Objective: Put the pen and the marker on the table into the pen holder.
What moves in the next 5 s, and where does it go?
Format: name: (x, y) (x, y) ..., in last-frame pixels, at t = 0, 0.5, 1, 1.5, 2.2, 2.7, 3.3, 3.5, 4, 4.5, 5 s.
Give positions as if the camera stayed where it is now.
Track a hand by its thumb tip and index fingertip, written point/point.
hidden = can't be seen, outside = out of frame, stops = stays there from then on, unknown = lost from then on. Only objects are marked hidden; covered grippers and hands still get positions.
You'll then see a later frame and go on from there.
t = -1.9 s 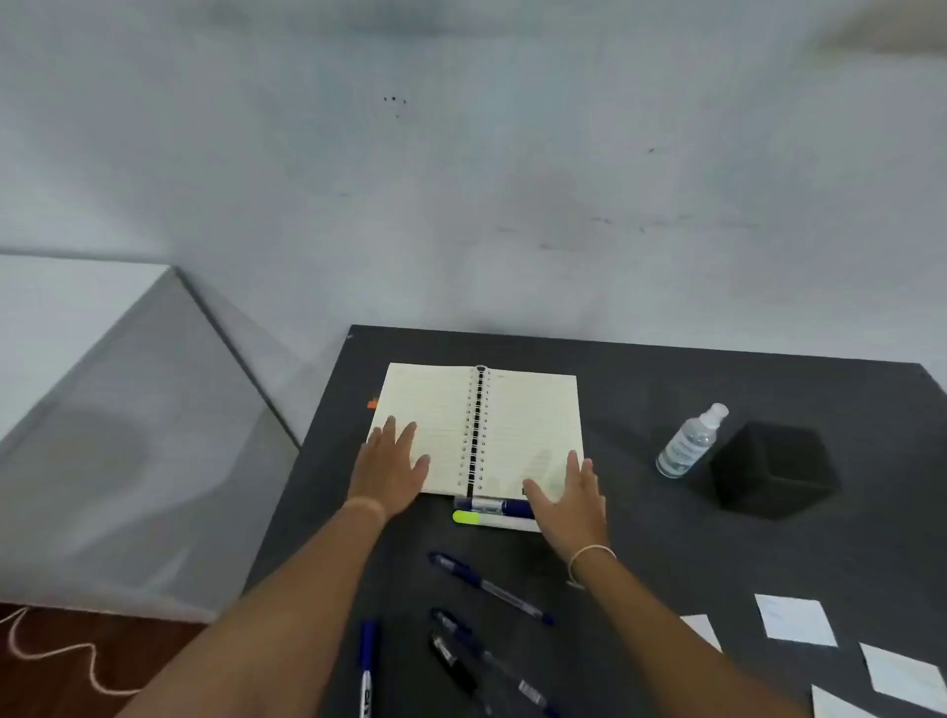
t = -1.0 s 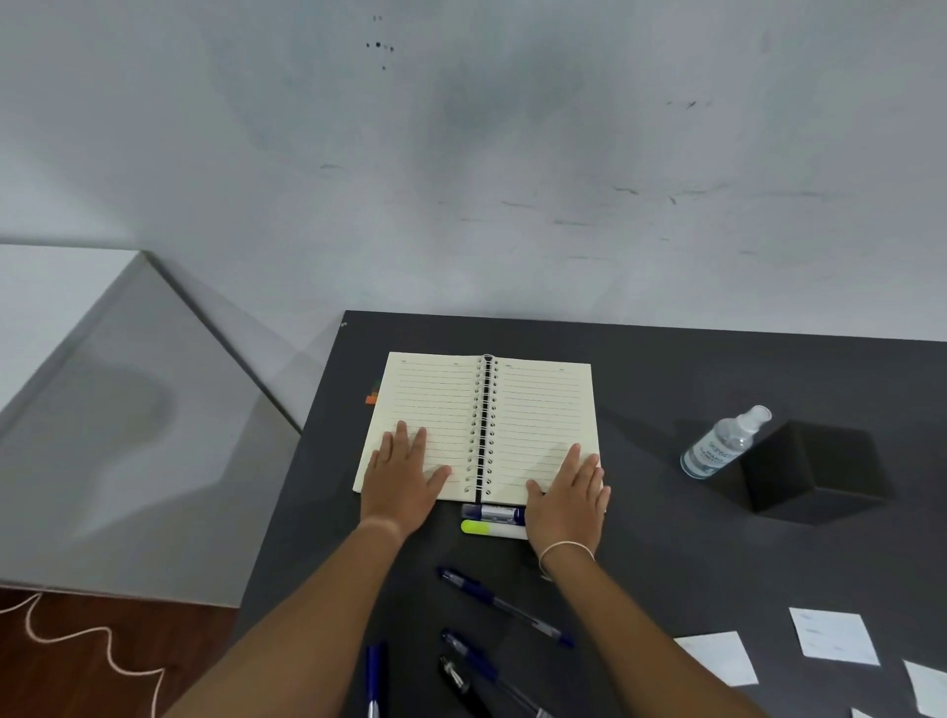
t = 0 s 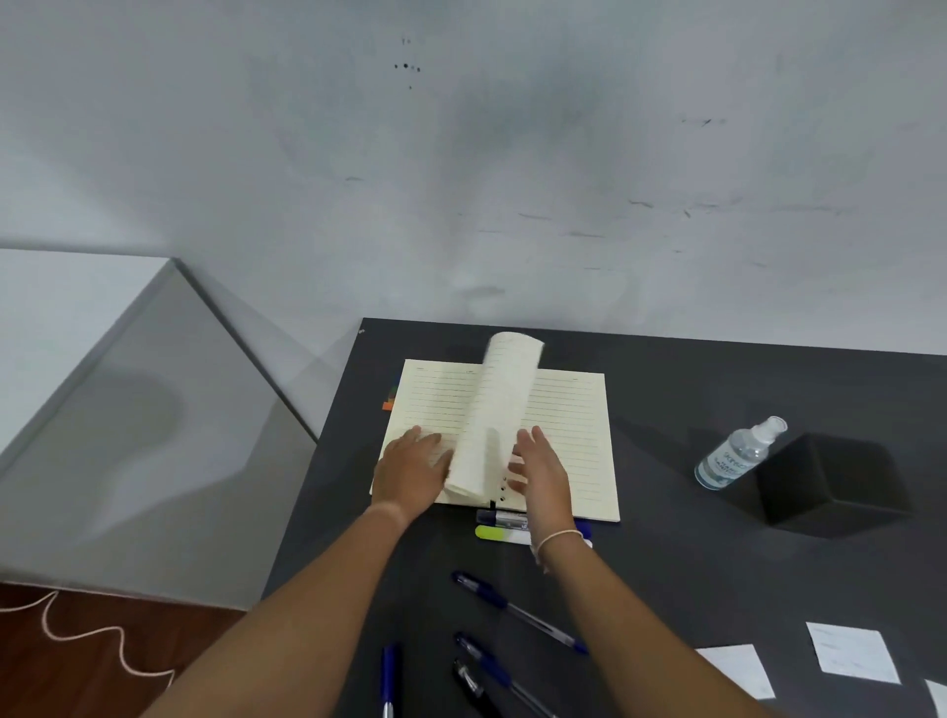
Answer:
lined spiral notebook page: (494, 415) (449, 415) (448, 421) (448, 427) (441, 431) stops
white marker with blue cap: (389, 693) (389, 693) (389, 693) (389, 693) (389, 693) (389, 693) (389, 693) (389, 693) (389, 693) (389, 680) (428, 671)
left hand: (449, 451)/(440, 437) (397, 392)/(434, 408) (398, 454)/(398, 409) (427, 467)/(435, 430) (447, 486)/(452, 447) (445, 488)/(451, 447) (429, 521)/(427, 484) (420, 542)/(413, 503) (395, 672)/(372, 642) outside (479, 713)/outside
right hand: (518, 431)/(521, 425) (469, 454)/(459, 469) (483, 477)/(475, 469) (529, 483)/(528, 454) (539, 488)/(542, 451) (540, 488)/(543, 451) (566, 512)/(562, 491) (563, 523)/(558, 503) (554, 557)/(539, 529) (560, 523)/(545, 514) (557, 539)/(550, 532)

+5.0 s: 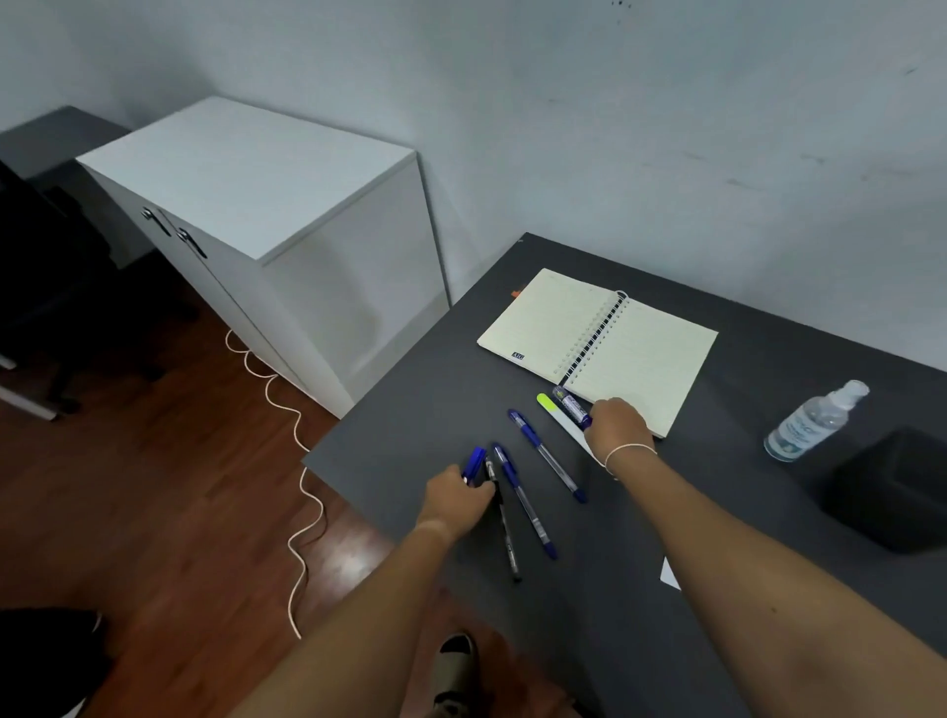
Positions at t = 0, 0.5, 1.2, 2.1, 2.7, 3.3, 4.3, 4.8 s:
white marker with blue cap: (469, 472) (475, 466) (499, 453) (717, 292) outside (922, 402) hidden hidden
white marker with blue cap: (574, 409) (598, 399) (585, 430) outside outside outside outside outside
white and yellow highlighter: (568, 425) (568, 425) (576, 419) outside outside outside outside outside
black pen: (503, 518) (468, 526) (507, 463) (740, 307) outside hidden (933, 428) (933, 428)
blue ballpoint pen: (524, 500) (524, 500) (514, 516) (707, 373) outside (940, 452) (919, 416) (919, 416)
left hand: (489, 484)/(475, 490) (488, 489)/(472, 489) (519, 476)/(500, 475) (762, 317)/(751, 323) outside outside outside (598, 332)/(607, 326)
right hand: (600, 421)/(599, 420) (601, 427)/(604, 425) (583, 451)/(597, 445) (922, 415)/outside outside outside outside (713, 367)/(711, 366)

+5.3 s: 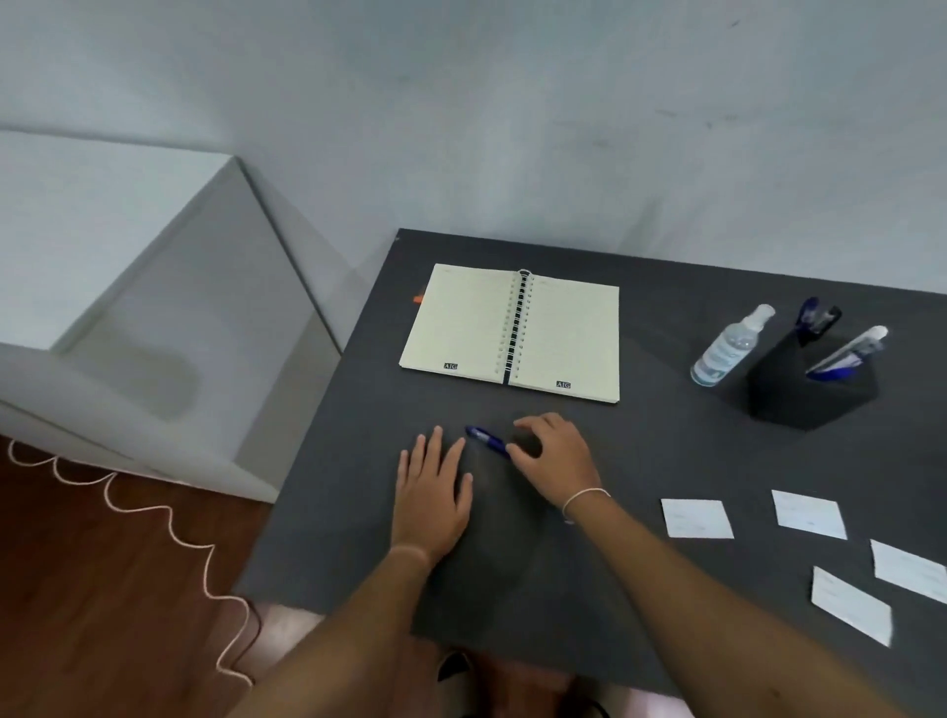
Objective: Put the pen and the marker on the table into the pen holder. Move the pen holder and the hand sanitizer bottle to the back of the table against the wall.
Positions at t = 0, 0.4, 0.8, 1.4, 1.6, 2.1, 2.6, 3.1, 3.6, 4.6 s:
blue ballpoint pen: (500, 446) (513, 434) (578, 398) (879, 377) (915, 363) outside (857, 340) (845, 357) (845, 357) hidden
black square pen holder: (809, 379) (809, 379) (809, 379) (809, 379) (809, 379) (809, 379) (809, 379) (809, 379) (809, 379) (866, 321)
left hand: (466, 466)/(458, 433) (467, 475)/(459, 436) (485, 472)/(478, 447) (678, 454)/(671, 438) (694, 452)/(691, 438) (685, 455)/(688, 438) (685, 454)/(690, 438) (687, 454)/(692, 436) (718, 446)/(715, 417) (881, 313)/(849, 296)
right hand: (510, 444)/(516, 422) (515, 439)/(517, 429) (575, 403)/(575, 398) (874, 366)/(887, 365) (910, 356)/(934, 348) (939, 311)/outside (856, 338)/(869, 331) (876, 358)/(878, 347) (889, 405)/(897, 393) (928, 321)/(922, 307)

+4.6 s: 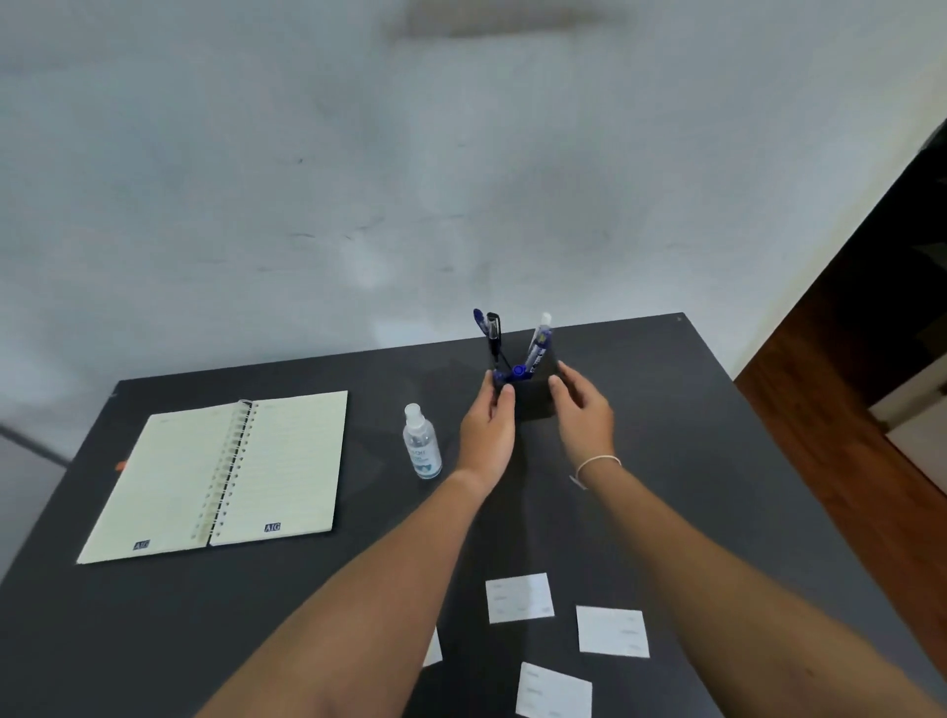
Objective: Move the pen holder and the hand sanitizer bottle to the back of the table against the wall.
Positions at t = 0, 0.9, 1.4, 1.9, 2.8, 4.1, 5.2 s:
black square pen holder: (527, 385) (519, 344) stops
clear hand sanitizer bottle: (422, 444) (422, 444) (422, 444) (422, 444) (427, 442) (603, 336) (559, 316)
left hand: (509, 386)/(499, 368) (505, 374)/(498, 337) (508, 382)/(491, 346) (471, 479)/(470, 442) (377, 462)/(387, 431) (545, 449)/(544, 422) (542, 455)/(542, 429)
right hand: (552, 381)/(557, 365) (542, 354)/(542, 330) (546, 360)/(550, 334) (514, 397)/(516, 375) (409, 448)/(424, 421) (604, 321)/(605, 308) (563, 318)/(558, 299)

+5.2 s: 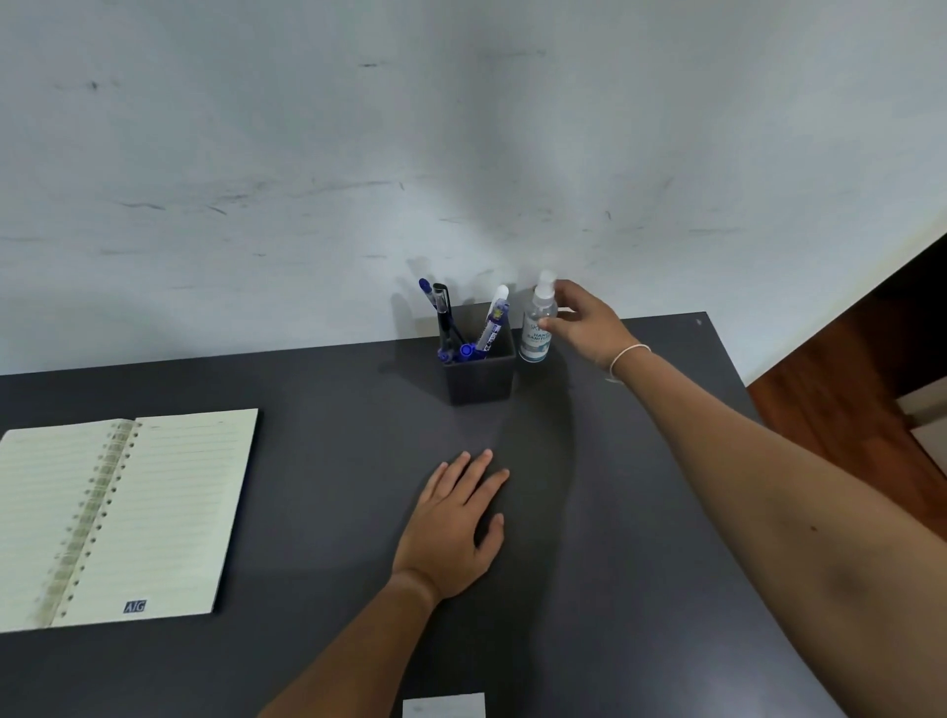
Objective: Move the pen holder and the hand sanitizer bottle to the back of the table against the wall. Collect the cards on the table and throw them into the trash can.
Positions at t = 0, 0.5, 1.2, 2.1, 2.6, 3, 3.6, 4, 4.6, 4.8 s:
small white card: hidden hidden hidden outside outside outside (343, 708) (341, 707) (330, 717) (328, 715)
small white card: (444, 708) (444, 708) (444, 708) (444, 708) (452, 703) (456, 680) (456, 691) (432, 706) outside outside
left hand: (498, 515)/(503, 473) (500, 511)/(506, 463) (498, 518)/(501, 470) outside outside outside outside outside outside outside
right hand: (541, 326)/(538, 297) (550, 331)/(555, 289) (586, 475)/(592, 440) outside/(430, 694) outside outside/(465, 670) outside outside outside outside

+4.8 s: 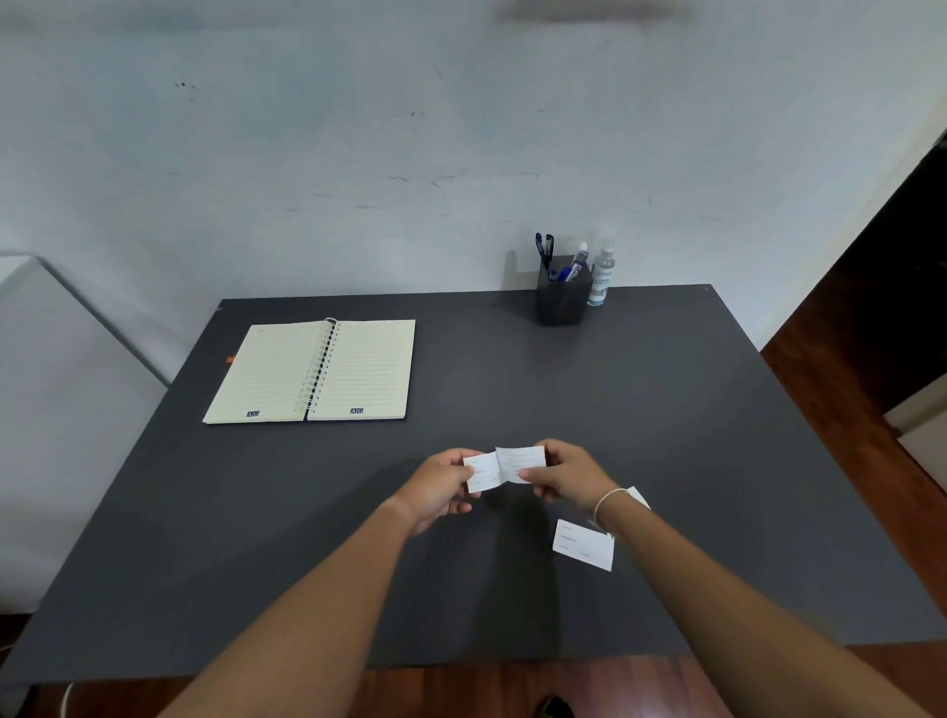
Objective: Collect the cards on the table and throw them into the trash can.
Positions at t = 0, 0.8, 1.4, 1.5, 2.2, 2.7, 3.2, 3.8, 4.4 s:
small white card: (482, 472) (501, 469) (502, 472) (503, 478) (529, 504) (530, 498) (538, 502) stops
small white card: (521, 463) (508, 468) (501, 472) (503, 477) (527, 504) (529, 498) (537, 502) stops
small white card: (583, 545) (583, 545) (583, 545) (582, 544) (585, 537) (590, 503) (553, 506) (543, 503) (543, 508)
left hand: (468, 472)/(489, 462) (489, 467)/(498, 459) (482, 471)/(495, 460) (484, 477)/(498, 465) (510, 498)/(521, 485) (511, 491)/(522, 478) (524, 494)/(535, 481) (525, 498)/(534, 483) (522, 504)/(535, 487)
right hand: (522, 476)/(524, 468) (514, 475)/(527, 465) (574, 519)/(580, 509) (583, 535)/(589, 513) (592, 546)/(598, 525) (596, 520)/(596, 501) (565, 515)/(565, 491) (565, 511)/(556, 496) (630, 513)/(636, 482)

